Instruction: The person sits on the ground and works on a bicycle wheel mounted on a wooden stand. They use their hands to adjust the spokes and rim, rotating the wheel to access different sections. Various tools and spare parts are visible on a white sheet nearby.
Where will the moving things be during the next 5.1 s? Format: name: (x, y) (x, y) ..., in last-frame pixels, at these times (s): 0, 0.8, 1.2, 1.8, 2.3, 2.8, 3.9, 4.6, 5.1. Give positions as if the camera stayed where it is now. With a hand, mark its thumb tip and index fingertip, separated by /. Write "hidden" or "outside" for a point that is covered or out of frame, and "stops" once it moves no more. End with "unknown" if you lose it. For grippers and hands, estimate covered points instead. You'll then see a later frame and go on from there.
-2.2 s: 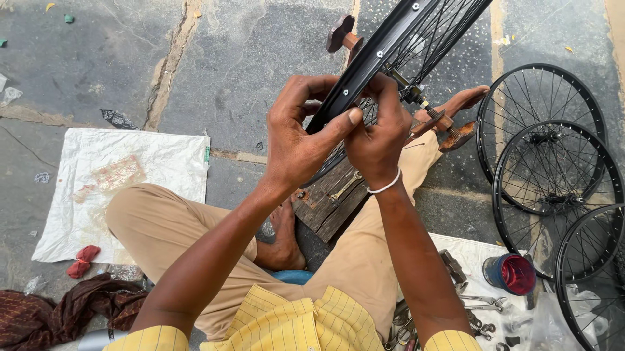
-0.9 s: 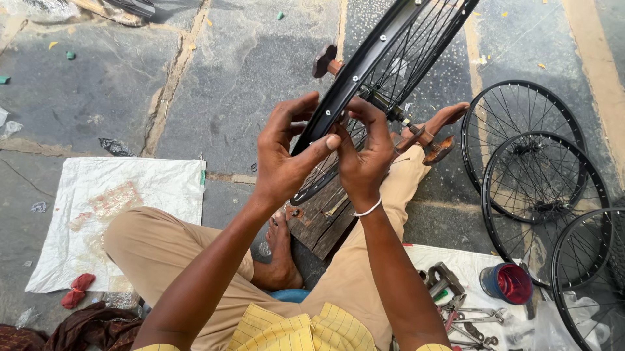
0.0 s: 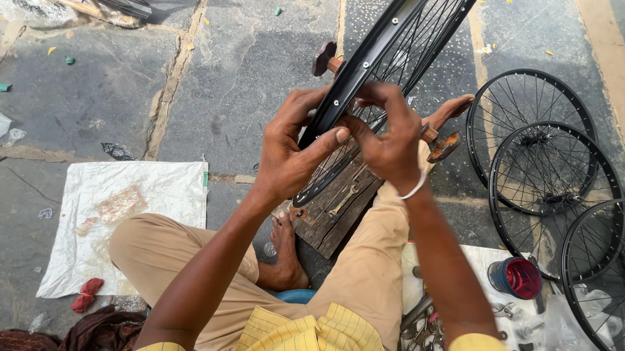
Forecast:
black spoked bicycle wheel: (379, 86) (387, 83) (354, 121) (310, 122) (310, 122) (310, 122) (310, 122) (336, 120) (337, 123)
small round metal spoke key: (353, 107) (390, 184) (402, 208) (353, 230) (349, 230) (334, 208) (301, 222) (297, 222) (294, 212)
left hand: (345, 134)/(334, 90) (364, 120)/(345, 61) (257, 163)/(272, 160) (301, 181)/(297, 181) (311, 180)/(306, 186) (314, 181)/(307, 184) (316, 181)/(306, 183) (302, 186)/(299, 182) (301, 186)/(298, 182)
right hand: (338, 112)/(352, 83) (348, 100)/(374, 67) (395, 212)/(402, 212) (348, 235)/(352, 236) (346, 235)/(351, 235) (333, 206)/(336, 197) (292, 211)/(304, 216) (276, 208)/(300, 219) (276, 197)/(296, 208)

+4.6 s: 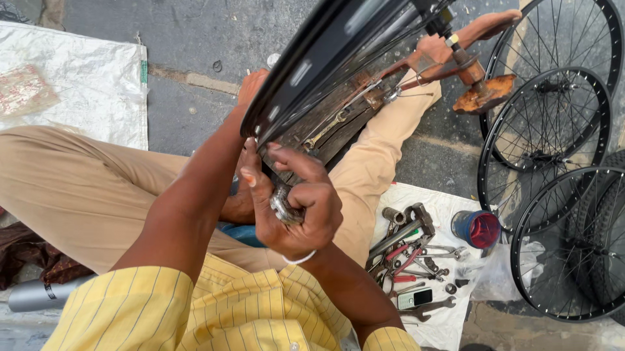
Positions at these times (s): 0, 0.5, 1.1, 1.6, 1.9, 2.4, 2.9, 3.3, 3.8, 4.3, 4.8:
black spoked bicycle wheel: (366, 34) (364, 38) (355, 45) (408, 26) (565, 77) outside (584, 49) (548, 21) outside (426, 39) (339, 2)
small round metal spoke key: (284, 205) (280, 188) (280, 161) (356, 158) (359, 145) (523, 56) (540, 73) (515, 52) (527, 76) (583, 40) (336, 171)
left hand: (279, 94)/(276, 87) (277, 93)/(273, 87) (281, 91)/(274, 87) (282, 113)/(278, 110) (290, 160)/(289, 135) (470, 171)/(489, 44) (486, 121)/(476, 39) (496, 132)/(508, 30) (499, 120)/(506, 51) outside (194, 100)/(204, 106)
right hand: (253, 179)/(289, 200) (253, 159)/(284, 183) (269, 147)/(283, 156) (352, 161)/(355, 159) (350, 158)/(373, 134) (488, 90)/(527, 43) (520, 102)/(523, 32) (475, 64)/(524, 36) (512, 99)/(543, 52) (589, 50)/(572, 45) (339, 170)/(337, 169)

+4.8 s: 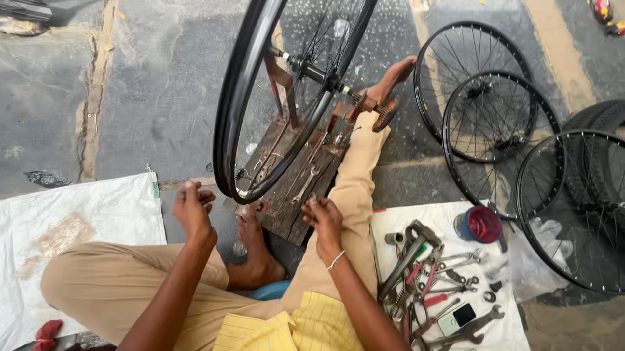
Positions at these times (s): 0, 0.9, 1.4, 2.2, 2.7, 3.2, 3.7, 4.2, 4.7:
small round metal spoke key: (312, 200) (305, 194) (310, 190) (287, 169) stops
left hand: (192, 179)/(202, 182) (242, 203)/(245, 208) (245, 196)/(248, 202) (245, 197)/(244, 201) (245, 197)/(245, 203) (245, 200)/(245, 204) stops
right hand: (314, 197)/(313, 198) (308, 194)/(305, 198) (312, 187)/(312, 190) (282, 175)/(287, 168) stops

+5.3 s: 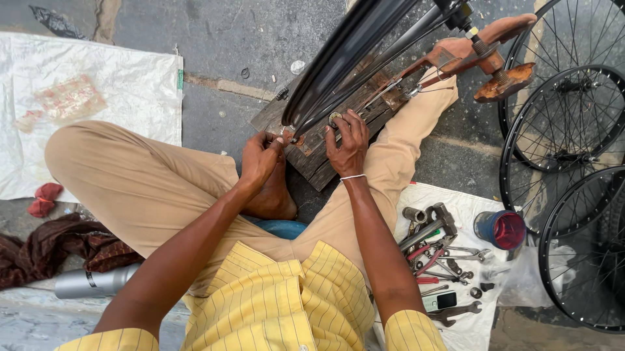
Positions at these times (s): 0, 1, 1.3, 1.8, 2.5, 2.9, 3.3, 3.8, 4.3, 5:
black spoked bicycle wheel: (376, 39) (376, 39) (376, 39) (376, 38) (391, 47) (380, 45) (367, 44) outside outside (466, 3)
small round metal spoke key: (335, 119) (338, 117) (337, 117) (338, 118) (340, 121) (339, 121) (338, 121) (337, 110) (393, 55) (412, 45)
left hand: (279, 141)/(280, 144) (284, 141)/(283, 143) (286, 141)/(285, 142) (311, 133)/(303, 127) (385, 28)/(369, 21) (319, 118)/(307, 112) (319, 132)/(313, 114) (325, 136)/(302, 71) (368, 97)/(361, 49) (353, 44)/(365, 8)
right hand: (329, 128)/(336, 120) (332, 125)/(337, 118) (333, 124)/(337, 118) (333, 125)/(338, 119) (335, 127)/(341, 120) (334, 127)/(339, 120) (333, 128)/(339, 121) (332, 110)/(338, 91) (381, 79)/(388, 2) (390, 46)/(401, 5)

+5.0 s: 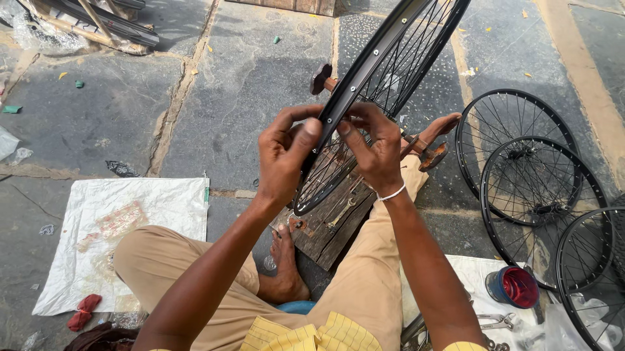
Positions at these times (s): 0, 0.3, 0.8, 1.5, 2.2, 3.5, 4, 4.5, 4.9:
black spoked bicycle wheel: (376, 102) (376, 98) (372, 99) (374, 100) (343, 133) (333, 156) (342, 150) (289, 151) (293, 161)
small round metal spoke key: (348, 122) (343, 132) (333, 133) (335, 132) (384, 195) (364, 227) (410, 174) hidden hidden
left hand: (314, 123)/(320, 110) (318, 128)/(315, 114) (319, 127)/(318, 114) (320, 124)/(318, 111) (269, 170)/(279, 165) (305, 216)/(295, 203) (305, 218)/(298, 207) (298, 215)/(294, 204) (292, 213)/(285, 204)
right hand: (334, 123)/(338, 106) (335, 141)/(351, 123) (320, 144)/(339, 117) (329, 138)/(334, 117) (384, 201)/(387, 201) (371, 223)/(365, 223) (418, 172)/(412, 176) (418, 249)/(426, 247) outside

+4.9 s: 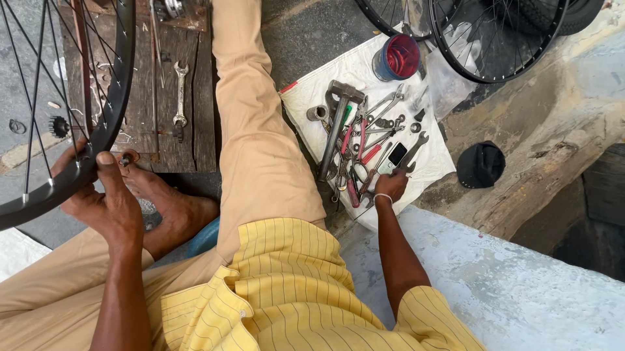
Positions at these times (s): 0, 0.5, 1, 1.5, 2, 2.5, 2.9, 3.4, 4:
black spoked bicycle wheel: (34, 68) (39, 77) (34, 83) (28, 78) (6, 69) outside (60, 24) (1, 81) (10, 101)
left hand: (104, 157)/(86, 149) (114, 154)/(96, 144) (115, 157)/(94, 145) (113, 155)/(93, 145) (124, 156)/(105, 144) (138, 161)/(118, 150) (130, 159)/(115, 150) (116, 157)/(98, 147) (22, 188)/outside

